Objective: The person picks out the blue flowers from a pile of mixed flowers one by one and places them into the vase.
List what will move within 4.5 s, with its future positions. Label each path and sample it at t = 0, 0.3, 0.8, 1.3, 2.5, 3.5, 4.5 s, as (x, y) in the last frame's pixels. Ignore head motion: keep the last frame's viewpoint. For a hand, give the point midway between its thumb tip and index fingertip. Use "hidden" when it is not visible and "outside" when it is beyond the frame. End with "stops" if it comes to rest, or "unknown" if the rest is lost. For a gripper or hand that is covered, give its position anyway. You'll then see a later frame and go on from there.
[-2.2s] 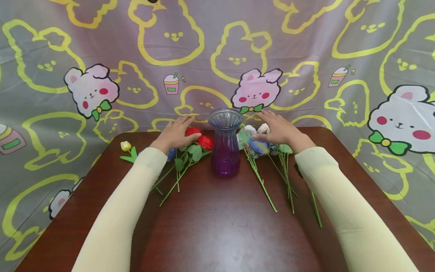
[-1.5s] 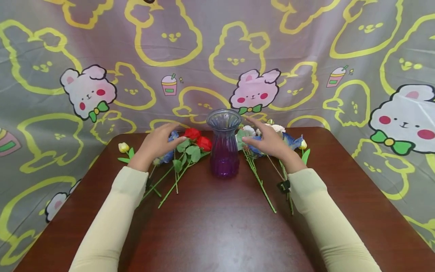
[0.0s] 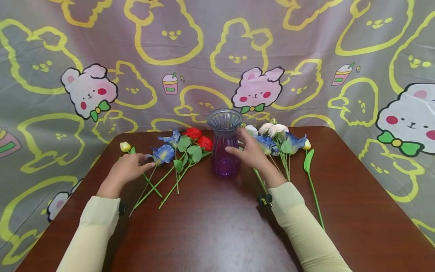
yellow tulip: (130, 151) (130, 151) (130, 151) (136, 159) stops
left hand: (150, 162) (144, 174) (144, 181) (145, 182) (125, 183) (130, 179) (173, 178)

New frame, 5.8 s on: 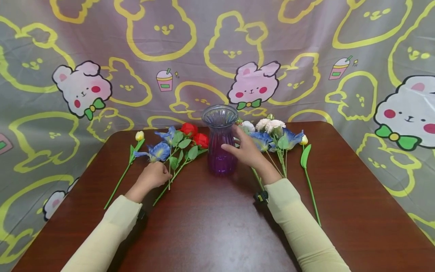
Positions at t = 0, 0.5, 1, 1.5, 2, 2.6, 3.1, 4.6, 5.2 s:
left hand: (166, 179) (166, 180) (151, 177) (152, 180) (148, 181) (147, 174) (159, 180) (183, 189) (183, 190)

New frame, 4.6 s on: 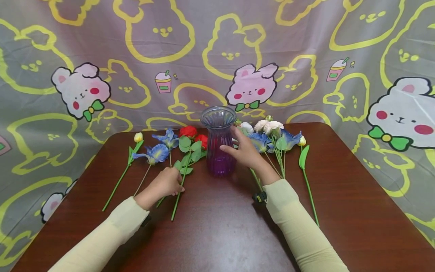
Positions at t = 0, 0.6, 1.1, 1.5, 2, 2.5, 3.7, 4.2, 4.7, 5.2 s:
blue iris flower: (169, 141) (169, 141) (169, 141) (169, 141) (169, 141) (168, 141) (164, 128) (167, 119) (170, 106) (172, 90)
left hand: (181, 191) (181, 191) (175, 180) (172, 179) (171, 178) (171, 177) (167, 169) (170, 163) (175, 157) (182, 148)

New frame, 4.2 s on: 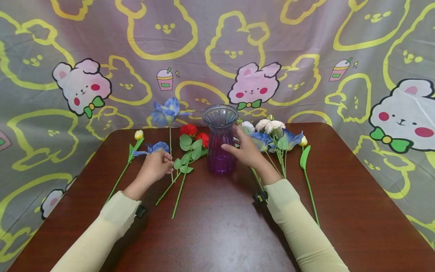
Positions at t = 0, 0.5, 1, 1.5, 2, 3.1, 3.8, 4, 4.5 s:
blue iris flower: (169, 117) (172, 104) (174, 88) (183, 79) (200, 76) (237, 84) (238, 88) (237, 87) (241, 78)
left hand: (171, 162) (176, 156) (183, 146) (191, 142) (205, 140) (230, 148) (231, 151) (230, 151) (217, 143)
right hand: (225, 134) (225, 134) (225, 134) (226, 132) (238, 117) (232, 114) (232, 117) (232, 117) (237, 108)

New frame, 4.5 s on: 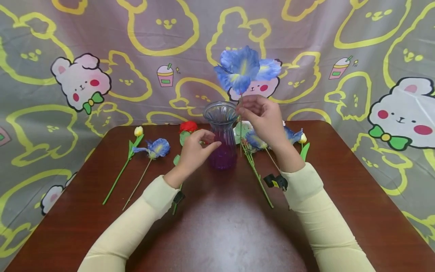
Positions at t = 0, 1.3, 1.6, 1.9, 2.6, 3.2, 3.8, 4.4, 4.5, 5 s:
blue iris flower: (243, 76) (242, 31) (231, 26) (219, 29) (227, 52) (223, 68) (217, 75) (216, 83) stops
right hand: (239, 105) (242, 64) (234, 56) (224, 60) (223, 83) (222, 95) (221, 102) (223, 108) stops

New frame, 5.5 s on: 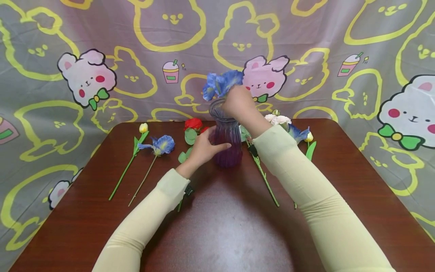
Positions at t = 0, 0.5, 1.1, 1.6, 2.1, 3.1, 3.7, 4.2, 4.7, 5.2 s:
blue iris flower: (222, 85) (221, 87) (224, 88) (223, 100) stops
right hand: (227, 107) (232, 101) (239, 101) (242, 103) (247, 103) (232, 119) stops

